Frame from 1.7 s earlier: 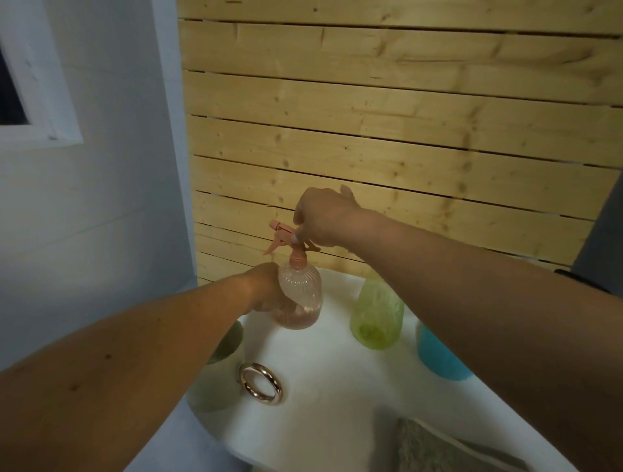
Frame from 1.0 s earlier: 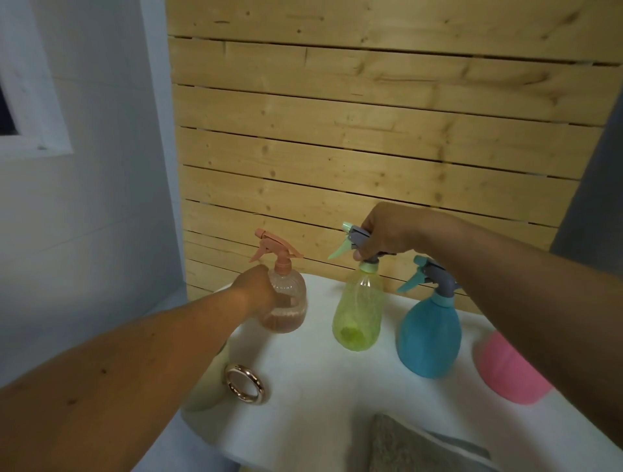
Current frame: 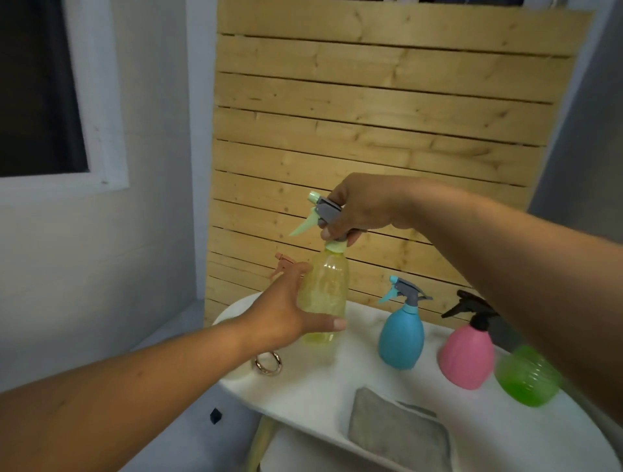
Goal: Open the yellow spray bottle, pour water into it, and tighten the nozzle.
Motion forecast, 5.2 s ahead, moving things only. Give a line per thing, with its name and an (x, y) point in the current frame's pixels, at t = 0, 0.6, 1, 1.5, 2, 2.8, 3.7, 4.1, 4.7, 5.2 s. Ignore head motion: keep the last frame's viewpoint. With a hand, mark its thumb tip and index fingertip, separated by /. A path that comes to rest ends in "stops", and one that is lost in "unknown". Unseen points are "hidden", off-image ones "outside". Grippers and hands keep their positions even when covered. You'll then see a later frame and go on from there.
translucent yellow spray bottle body: (324, 295) (260, 458) outside outside outside outside outside outside outside outside
yellow-green and grey spray nozzle with tube: (328, 213) (287, 358) (272, 469) (296, 469) (310, 462) (336, 428) (382, 407) (380, 406) (377, 418) (377, 418)
left hand: (344, 323)/(320, 268) outside/(266, 405) outside outside outside outside outside outside outside outside/(219, 468)
right hand: (322, 237)/(322, 228) (257, 409)/(292, 375) outside outside outside (306, 448)/(315, 428) (376, 381)/(384, 401) (378, 378)/(397, 402) (368, 359)/(371, 369) (267, 333)/(272, 342)

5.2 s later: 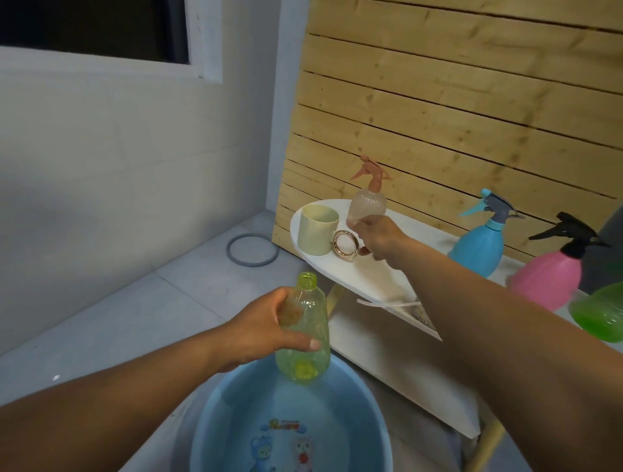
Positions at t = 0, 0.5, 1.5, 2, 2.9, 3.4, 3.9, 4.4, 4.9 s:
translucent yellow spray bottle body: (304, 329) (300, 329) (255, 408) (256, 414) (256, 400) (253, 351) (257, 364) (261, 368) (264, 372)
cream mug with gold ring handle: (317, 229) (314, 218) (301, 371) (320, 412) (299, 428) (312, 384) (330, 334) (331, 313) (325, 316)
left hand: (317, 345)/(310, 300) (316, 339)/(307, 297) (260, 439)/(264, 388) (261, 444)/(259, 392) (265, 426)/(260, 377) (263, 375)/(264, 321) (265, 392)/(270, 334) (278, 395)/(281, 341) (280, 396)/(283, 341)
right hand: (352, 218)/(353, 229) (344, 226)/(341, 237) (328, 365)/(335, 389) (342, 419)/(338, 415) (326, 437)/(326, 447) (340, 380)/(359, 392) (370, 320)/(408, 333) (366, 301)/(396, 320) (358, 302)/(389, 329)

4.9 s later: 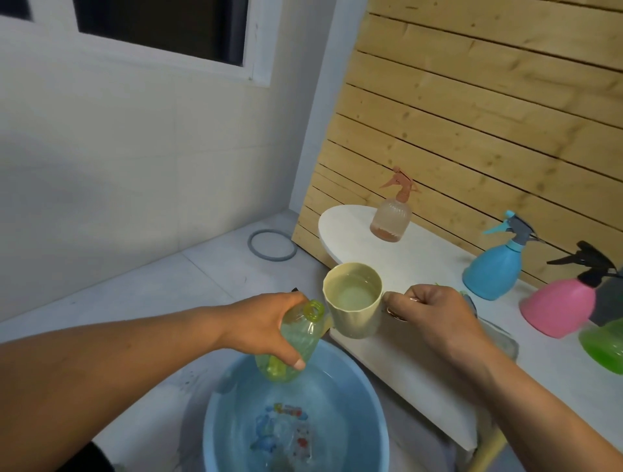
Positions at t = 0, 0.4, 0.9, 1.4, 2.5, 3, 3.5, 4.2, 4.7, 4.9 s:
translucent yellow spray bottle body: (291, 342) (291, 347) (290, 349) (288, 351) stops
cream mug with gold ring handle: (353, 299) (351, 303) (349, 304) (344, 303) stops
left hand: (305, 364)/(310, 319) (306, 371)/(312, 319) (305, 373)/(310, 321) (301, 372)/(309, 320) stops
right hand: (384, 291)/(410, 318) (382, 293)/(402, 319) (380, 294)/(401, 321) (377, 293)/(400, 320) (372, 293)/(393, 321) stops

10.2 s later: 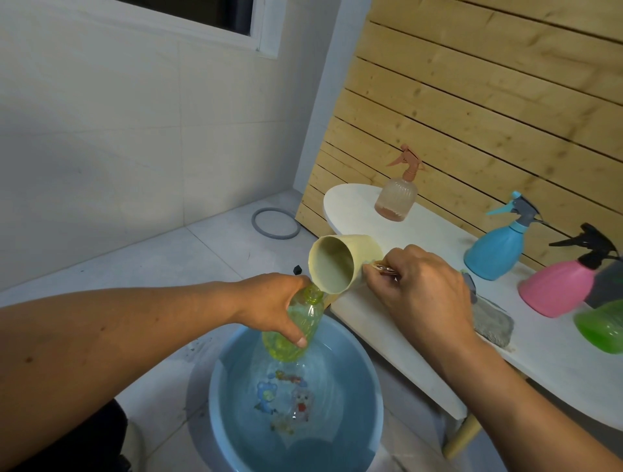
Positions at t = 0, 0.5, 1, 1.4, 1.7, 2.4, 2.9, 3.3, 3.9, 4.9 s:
translucent yellow spray bottle body: (293, 322) (293, 322) (294, 321) (293, 321) (294, 320) (304, 307) (292, 318) (284, 347) (285, 346) (290, 305)
cream mug with gold ring handle: (345, 263) (344, 259) (344, 258) (343, 255) (342, 252) (352, 247) (347, 277) (326, 341) (324, 374) (321, 348)
left hand: (307, 344)/(315, 297) (306, 343)/(313, 296) (306, 342)/(314, 296) (307, 341)/(313, 298) (309, 339)/(315, 297) (319, 323)/(319, 284) (309, 332)/(306, 292) (301, 360)/(292, 321) (301, 357)/(292, 329) (308, 315)/(304, 285)
right hand: (369, 266)/(393, 283) (368, 264)/(390, 283) (366, 263)/(389, 280) (366, 263)/(390, 280) (365, 263)/(389, 280) (382, 254)/(398, 283) (376, 275)/(381, 310) (343, 355)/(345, 369) (338, 389)/(332, 371) (340, 358)/(353, 366)

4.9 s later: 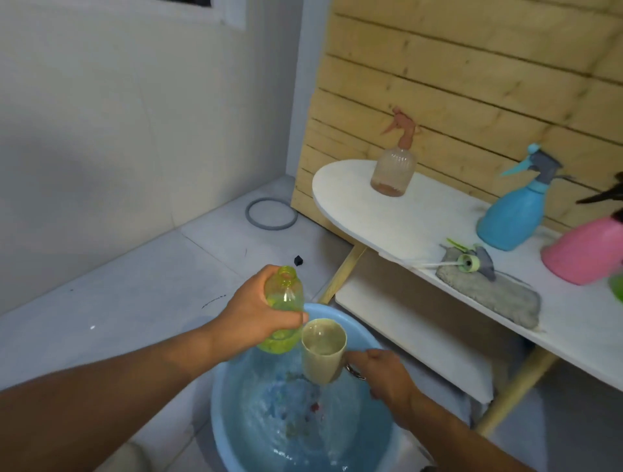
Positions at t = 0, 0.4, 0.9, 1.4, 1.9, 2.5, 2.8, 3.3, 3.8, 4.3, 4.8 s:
translucent yellow spray bottle body: (281, 309) (268, 280) (292, 281) (293, 278) (303, 278) (296, 281) (294, 282) (297, 283) (299, 287) stops
cream mug with gold ring handle: (323, 350) (351, 276) (362, 200) (352, 210) (350, 220) (345, 224) (344, 226) (344, 223) stops
left hand: (303, 319)/(294, 285) (301, 286)/(288, 250) (324, 289)/(314, 248) (319, 286)/(310, 246) (329, 289)/(321, 248) (322, 293)/(316, 247) (321, 294)/(315, 249) (325, 297)/(317, 251) (326, 299)/(318, 253) stops
right hand: (345, 360)/(361, 368) (388, 270)/(403, 285) (403, 190)/(431, 207) (391, 200)/(430, 220) (385, 208)/(419, 236) (381, 214)/(414, 241) stops

